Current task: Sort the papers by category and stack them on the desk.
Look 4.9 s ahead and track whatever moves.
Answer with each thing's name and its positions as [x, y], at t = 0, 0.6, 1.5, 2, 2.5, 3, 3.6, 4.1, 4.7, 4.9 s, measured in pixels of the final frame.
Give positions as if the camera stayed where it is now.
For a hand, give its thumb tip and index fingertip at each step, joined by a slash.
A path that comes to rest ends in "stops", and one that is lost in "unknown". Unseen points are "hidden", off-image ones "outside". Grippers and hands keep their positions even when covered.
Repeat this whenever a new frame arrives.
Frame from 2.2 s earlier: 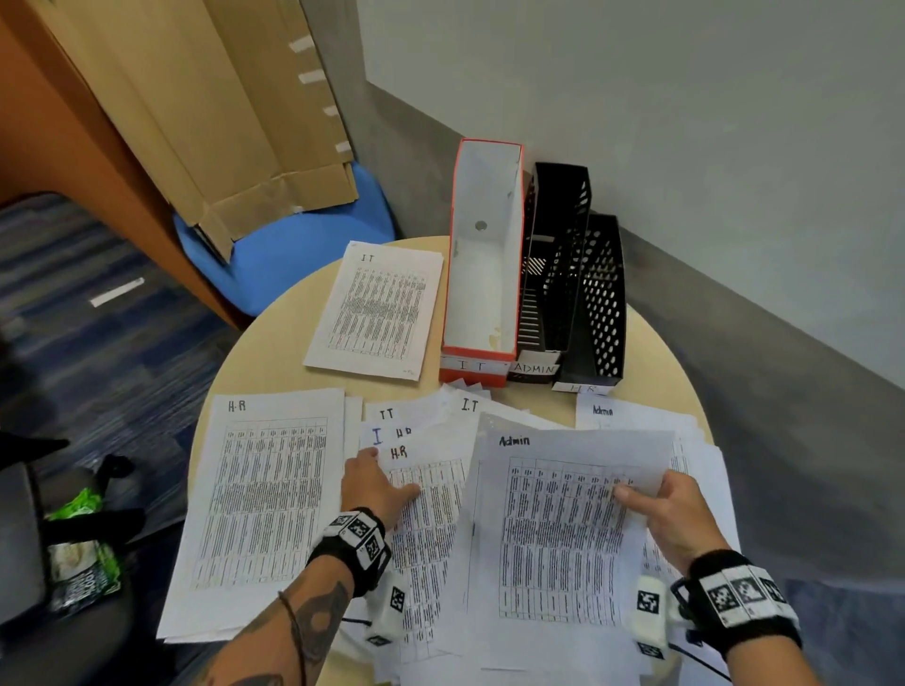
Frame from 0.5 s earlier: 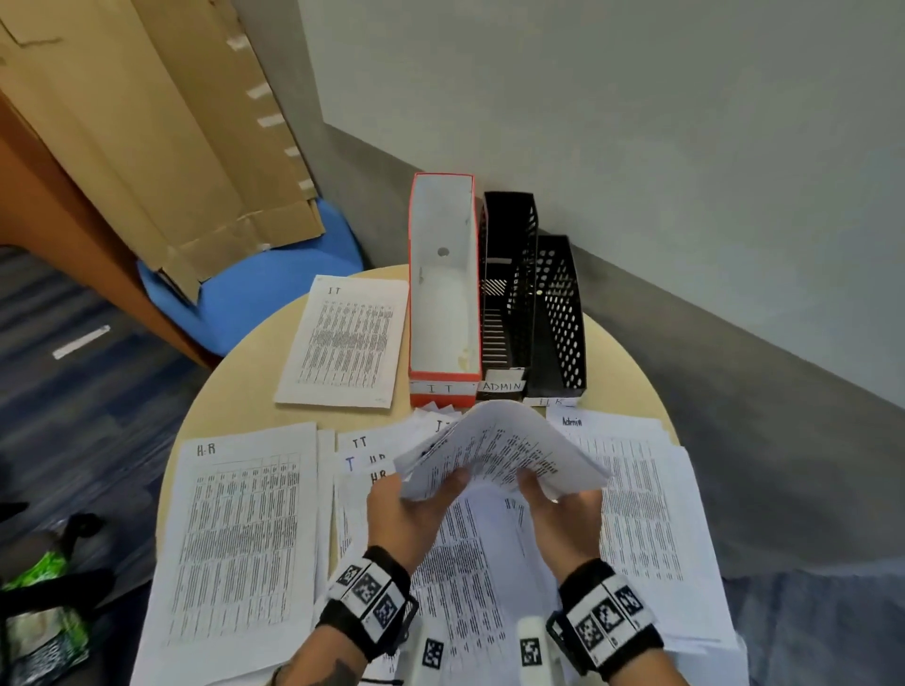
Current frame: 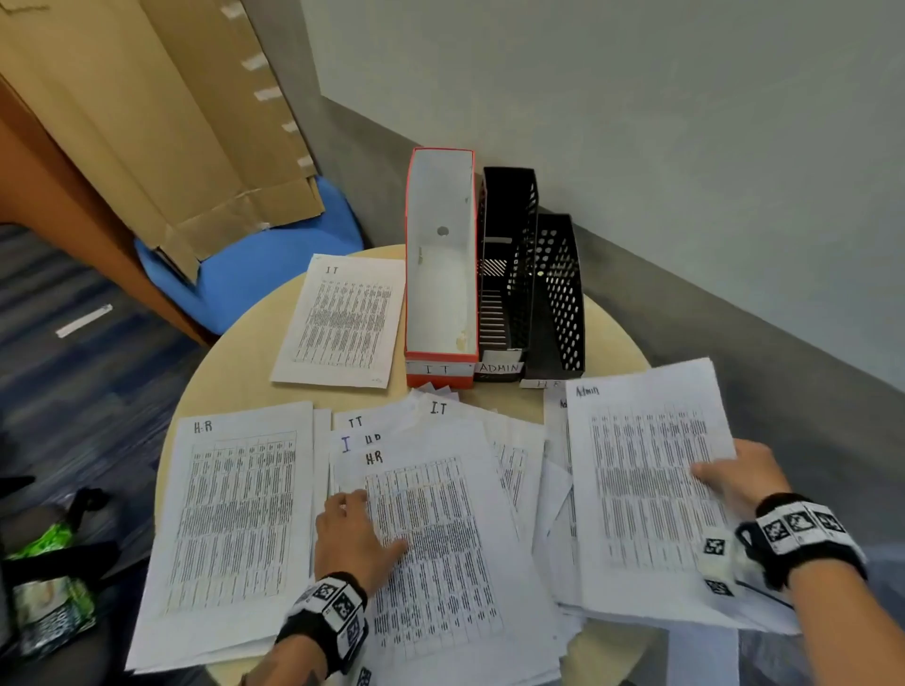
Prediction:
stack of printed sheets marked Admin: [653, 488] [634, 491] [587, 490] stops
stack of printed sheets marked HR: [431, 549] [431, 549] [492, 555] [483, 559] [481, 550] [495, 556] [480, 556] [500, 560] [505, 551] [498, 565]
left hand: [410, 534]/[364, 491] [402, 537]/[347, 495] [407, 498]/[380, 460] [388, 465]/[388, 466] [395, 452]/[371, 446] [407, 519]/[375, 468] [429, 453]/[444, 476] [368, 469]/[357, 450] [483, 477]/[485, 503] [395, 417]/[421, 444]
right hand: [694, 474]/[693, 461] [667, 477]/[667, 471] [543, 525]/[552, 510] [546, 542]/[562, 516] [551, 514]/[558, 477] [563, 533]/[562, 490] [547, 503]/[551, 475] [556, 510]/[593, 462] [561, 494]/[560, 503] [565, 509]/[568, 480]

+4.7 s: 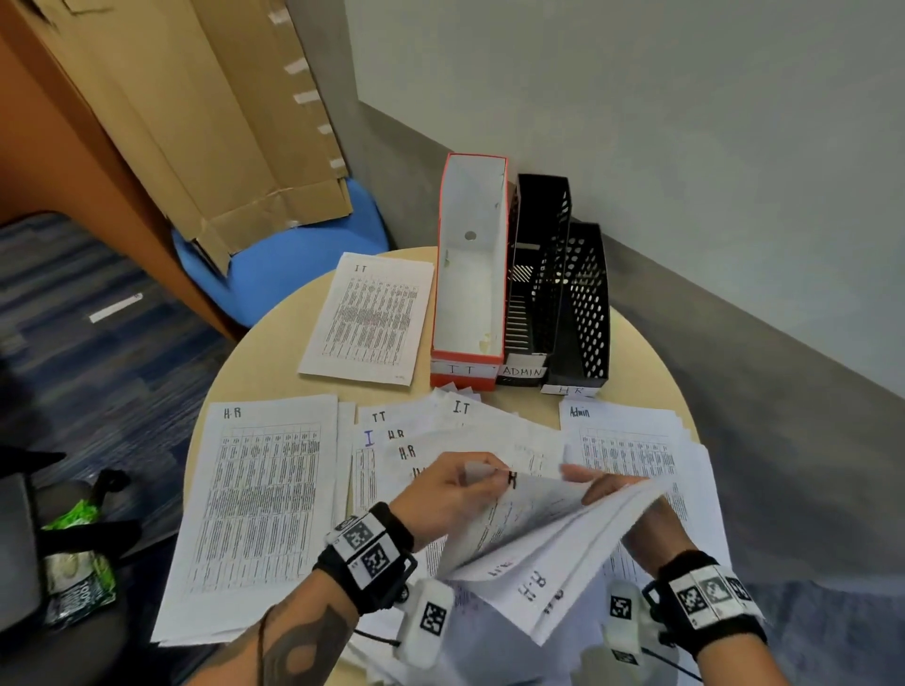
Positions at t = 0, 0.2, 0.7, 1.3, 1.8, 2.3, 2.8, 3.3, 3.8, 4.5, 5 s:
stack of printed sheets marked HR: [544, 537] [526, 557] [530, 564] [533, 556] [533, 567] [544, 515] [545, 437] [547, 452] [526, 484] [291, 447] [250, 510]
left hand: [510, 473]/[511, 499] [424, 411]/[446, 440] [422, 469]/[418, 473] [450, 442]/[439, 438] [438, 461]/[443, 469] [513, 513]/[509, 465] [496, 469]/[483, 408] [490, 483]/[480, 439] [489, 496]/[476, 466] [264, 465]/[249, 476] [212, 516]/[202, 523]
right hand: [583, 498]/[582, 506] [586, 514]/[589, 485] [601, 534]/[600, 473] [593, 516]/[600, 477] [601, 536]/[592, 488] [608, 467]/[639, 432] [585, 447]/[616, 421] [588, 474]/[606, 438] [543, 505]/[551, 491] [517, 525]/[516, 505] [502, 558]/[520, 531]

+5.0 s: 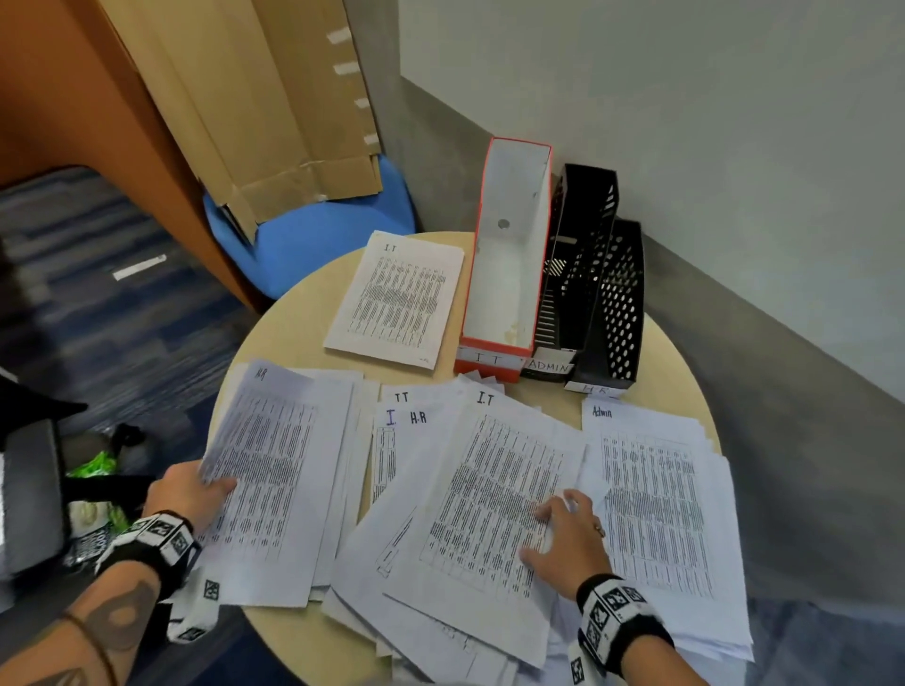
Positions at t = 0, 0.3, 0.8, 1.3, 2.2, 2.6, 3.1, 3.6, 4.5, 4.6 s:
stack of printed sheets marked IT: [491, 509] [491, 509] [520, 510] [536, 543] [549, 550] [551, 556] [549, 548] [557, 562] stops
left hand: [232, 480]/[222, 486] [262, 466]/[206, 437] [452, 475]/[423, 450] [466, 483]/[438, 492] [442, 461]/[444, 468] [462, 493]/[458, 472] [466, 457]/[467, 449] [474, 469]/[464, 476] [477, 454]/[479, 442] [477, 456]/[478, 446]
right hand: [516, 549]/[536, 525] [521, 550]/[547, 515] [556, 545]/[558, 527] [584, 512]/[594, 522] [590, 503]/[593, 490] [577, 490]/[594, 470] [594, 490]/[600, 475] [597, 490]/[604, 477] stops

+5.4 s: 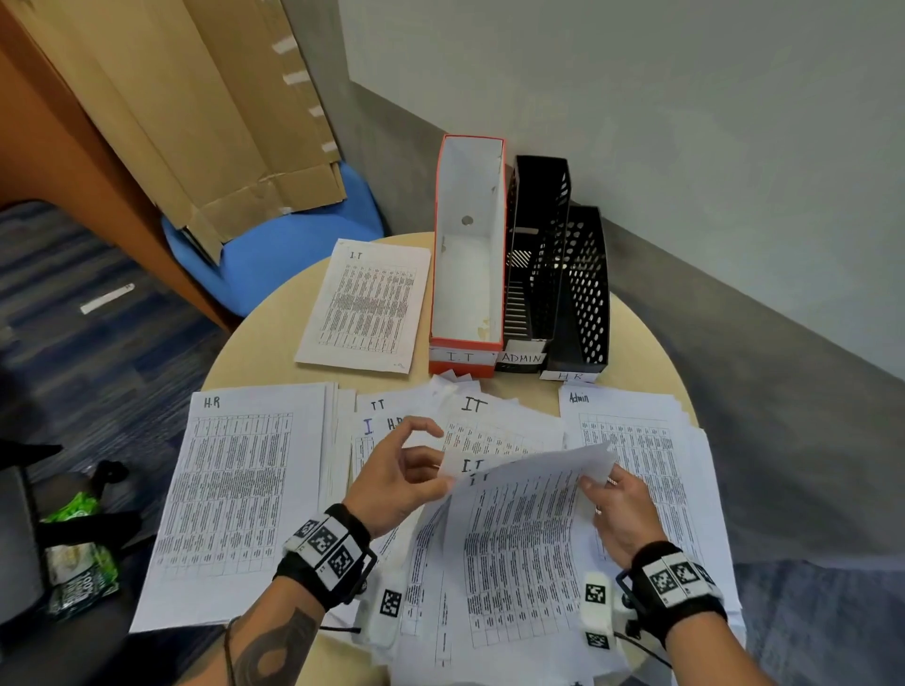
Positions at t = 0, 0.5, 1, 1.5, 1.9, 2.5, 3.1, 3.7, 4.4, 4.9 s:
stack of printed sheets marked IT: [523, 554] [521, 548] [521, 549] [531, 509] [556, 423] [644, 463] [614, 536] [617, 537] [638, 560] [569, 507]
left hand: [449, 484]/[439, 443] [443, 460]/[441, 443] [453, 465]/[444, 462] [502, 485]/[495, 477] [499, 443]/[486, 422] [464, 519]/[421, 462] [446, 513]/[399, 461] [430, 507]/[418, 479] [475, 503]/[450, 467] [494, 480]/[509, 489]
right hand: [581, 487]/[577, 464] [585, 490]/[582, 459] [573, 488]/[576, 464] [572, 498]/[572, 477] [570, 450]/[592, 428] [688, 459]/[708, 460] [659, 522]/[670, 510] [661, 526]/[677, 516] [685, 558]/[685, 527] [614, 495]/[616, 466]

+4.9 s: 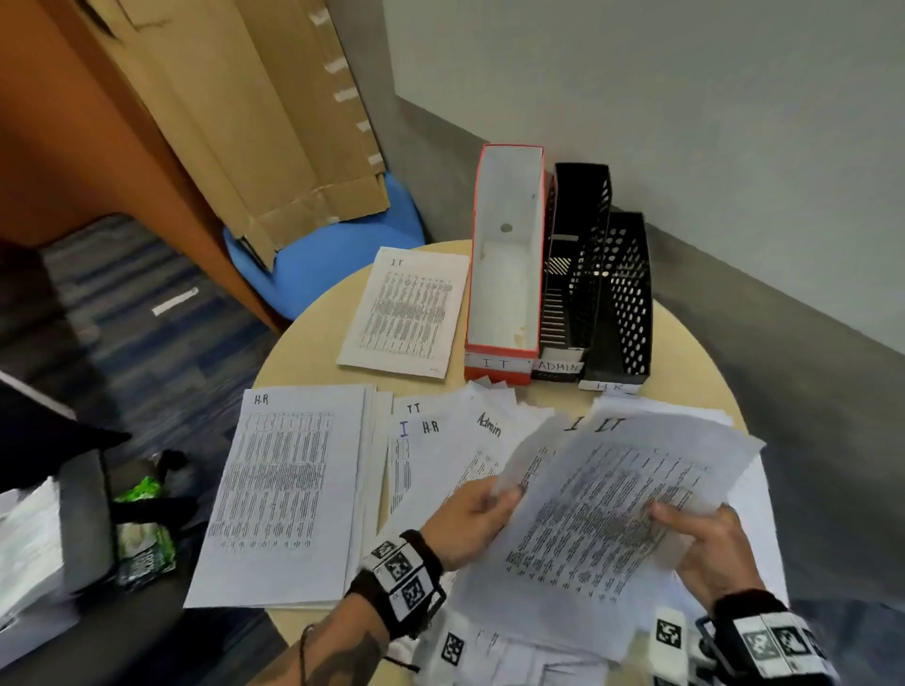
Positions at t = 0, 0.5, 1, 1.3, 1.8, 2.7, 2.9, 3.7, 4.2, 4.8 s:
stack of printed sheets marked IT: [601, 521] [569, 412] [531, 429] [495, 393] [380, 289] [405, 310] stops
stack of printed sheets marked Admin: [474, 464] [474, 464] [474, 464] [474, 464] [474, 464] [474, 464] [474, 464] [478, 535] [556, 557] [557, 583]
left hand: [523, 487]/[538, 498] [509, 456]/[495, 437] [489, 478]/[483, 481] [435, 488]/[433, 494] [343, 363]/[343, 374] [377, 337]/[329, 346] [477, 455]/[446, 437] [419, 509]/[400, 529] [467, 501]/[433, 482] [459, 514]/[458, 439]
right hand: [650, 511]/[653, 481] [598, 442]/[619, 407] [547, 479]/[561, 463] [522, 444]/[526, 428] [524, 537]/[516, 530] [522, 537]/[517, 533] [524, 535]/[515, 532] [536, 529]/[545, 520] [609, 511]/[615, 501] [607, 542]/[610, 528]

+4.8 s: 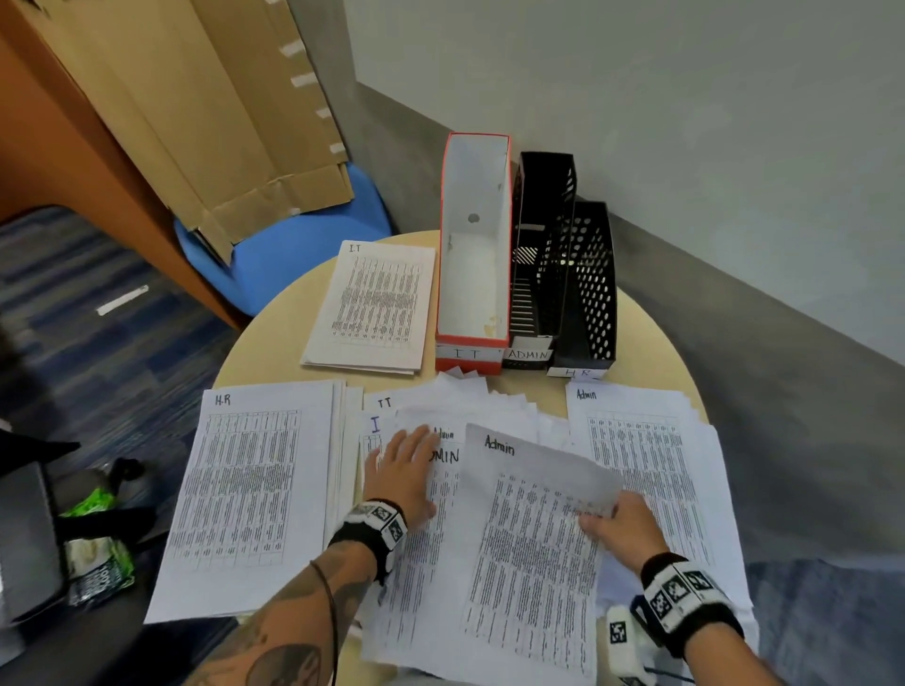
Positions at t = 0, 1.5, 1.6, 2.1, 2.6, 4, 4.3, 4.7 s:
stack of printed sheets marked Admin: [534, 566] [485, 574] [487, 572] [485, 550] [503, 535] [546, 553] [543, 553] [559, 554]
left hand: [436, 505]/[433, 431] [422, 571]/[434, 556] [427, 571]/[444, 563] [445, 497]/[421, 472] [465, 468]/[447, 451] [437, 458]/[402, 420] [419, 455]/[398, 450] [400, 445]/[399, 457]
right hand: [581, 523]/[583, 510] [532, 437]/[533, 433] [526, 432]/[531, 428] [557, 464]/[546, 464] [560, 439]/[563, 428] [567, 488]/[581, 473] [563, 490]/[578, 472] [577, 485]/[598, 471]

